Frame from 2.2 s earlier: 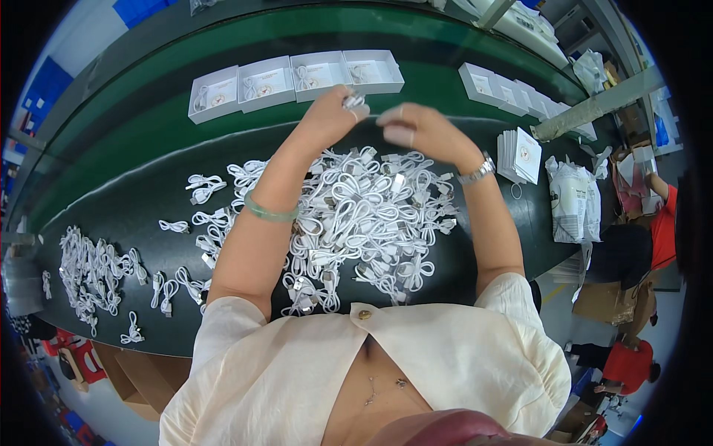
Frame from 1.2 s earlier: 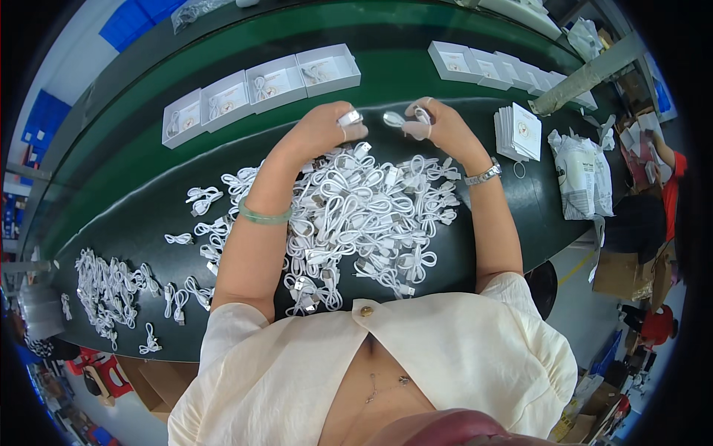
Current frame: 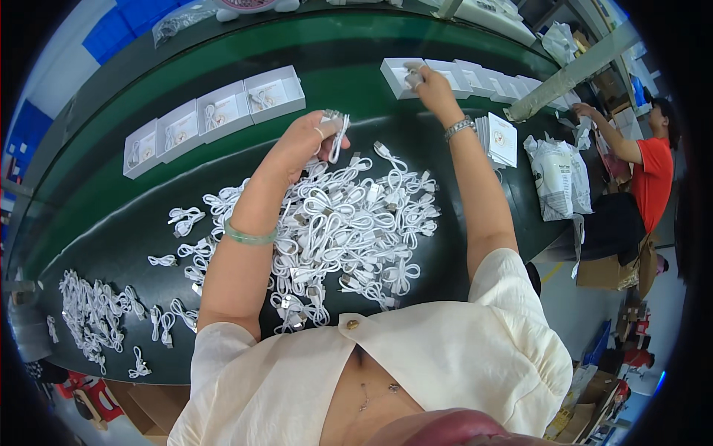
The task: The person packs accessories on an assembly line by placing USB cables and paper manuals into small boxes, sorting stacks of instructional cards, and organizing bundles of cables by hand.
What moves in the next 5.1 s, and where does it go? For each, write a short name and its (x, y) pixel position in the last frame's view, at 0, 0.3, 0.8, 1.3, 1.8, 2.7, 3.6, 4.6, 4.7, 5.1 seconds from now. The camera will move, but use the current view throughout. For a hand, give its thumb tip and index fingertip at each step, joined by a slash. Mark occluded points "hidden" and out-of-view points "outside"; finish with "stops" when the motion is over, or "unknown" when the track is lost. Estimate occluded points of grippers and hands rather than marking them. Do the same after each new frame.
coiled white USB cable: (413, 76) (403, 70) (293, 91) stops
coiled white USB cable: (339, 137) (328, 129) (336, 122) (423, 80) (398, 81) stops
coiled white USB cable: (329, 126) (319, 131) (313, 128) (316, 132) (334, 109) (425, 80) (360, 82) stops
coiled white USB cable: hidden hidden hidden hidden hidden hidden (417, 117) (426, 83) stops
coiled white USB cable: hidden hidden hidden hidden hidden hidden (381, 177) (370, 115) (382, 114) (463, 66)
left hand: (343, 124)/(346, 132) (334, 111)/(339, 119) (330, 107)/(332, 105) (323, 110)/(326, 111) (324, 98)/(347, 101) (341, 125)/(346, 125) (367, 184)/(364, 175) (362, 141)/(364, 111) (362, 141)/(361, 110) (355, 140)/(356, 122)
right hand: (409, 81)/(405, 70) (396, 63)/(402, 60) (333, 115)/(335, 100) (419, 78)/(420, 76) (329, 112)/(328, 88) (417, 78)/(424, 80) (413, 111)/(413, 105) (356, 117)/(357, 109) (368, 106)/(368, 97) (460, 64)/(465, 60)

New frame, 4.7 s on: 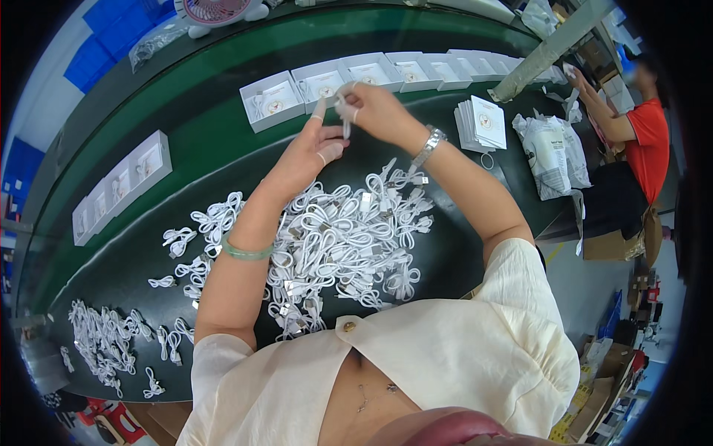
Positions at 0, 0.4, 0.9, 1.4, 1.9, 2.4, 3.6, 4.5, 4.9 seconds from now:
coiled white USB cable: (257, 105) (257, 105) (257, 105) (108, 194) (80, 223) stops
coiled white USB cable: (306, 88) (306, 88) (306, 88) (163, 151) (96, 208) stops
coiled white USB cable: (329, 82) (329, 82) (329, 82) (212, 124) (192, 130) stops
coiled white USB cable: (401, 74) (401, 74) (401, 74) (262, 103) (242, 107) stops
coiled white USB cable: (345, 115) (437, 49) (415, 68) (368, 74) (292, 93) stops
row of five open white boxes: (370, 74) (370, 74) (335, 81) (216, 122) (206, 123) stops
row of three open white boxes: hidden hidden hidden (452, 64) (452, 64) (441, 64) (366, 80) stops
coiled white USB cable: hidden hidden hidden hidden hidden hidden (382, 179) (291, 87) (248, 113)
coiled white USB cable: hidden hidden hidden hidden hidden (359, 187) (338, 138) (317, 121) (306, 107)
left hand: (339, 142)/(335, 110) (333, 141)/(332, 122) (337, 141)/(342, 129) (341, 145)/(345, 136) (337, 156)/(339, 143) (354, 191)/(360, 180) (326, 134)/(321, 134) (323, 126)/(318, 132) (310, 106)/(313, 129)
right hand: (342, 104)/(342, 95) (435, 48)/(440, 43) (410, 70)/(417, 68) (323, 80)/(330, 85) (329, 67)/(330, 59) (449, 63)/(461, 59) (386, 183)/(378, 172) (297, 87)/(301, 87) (314, 105)/(309, 102)

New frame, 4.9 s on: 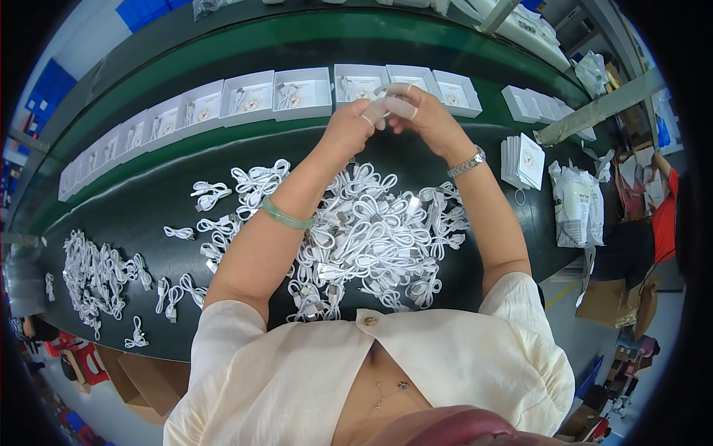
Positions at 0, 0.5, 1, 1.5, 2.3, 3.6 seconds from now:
coiled white USB cable: (380, 100) (377, 97) (381, 78) (357, 88) (357, 88) hidden
coiled white USB cable: hidden hidden (344, 157) (352, 159) (359, 110) (350, 101)
coiled white USB cable: hidden hidden hidden hidden (413, 158) (438, 106)
left hand: (382, 101)/(378, 123) (365, 84)/(379, 110) (367, 108)/(364, 111) (343, 161)/(336, 150) (358, 120)/(361, 117) (353, 109)/(350, 98)
right hand: (387, 101)/(379, 96) (380, 95)/(375, 91) (379, 80)/(378, 79) (381, 189)/(367, 173) (417, 164)/(414, 149) (438, 110)/(437, 105)

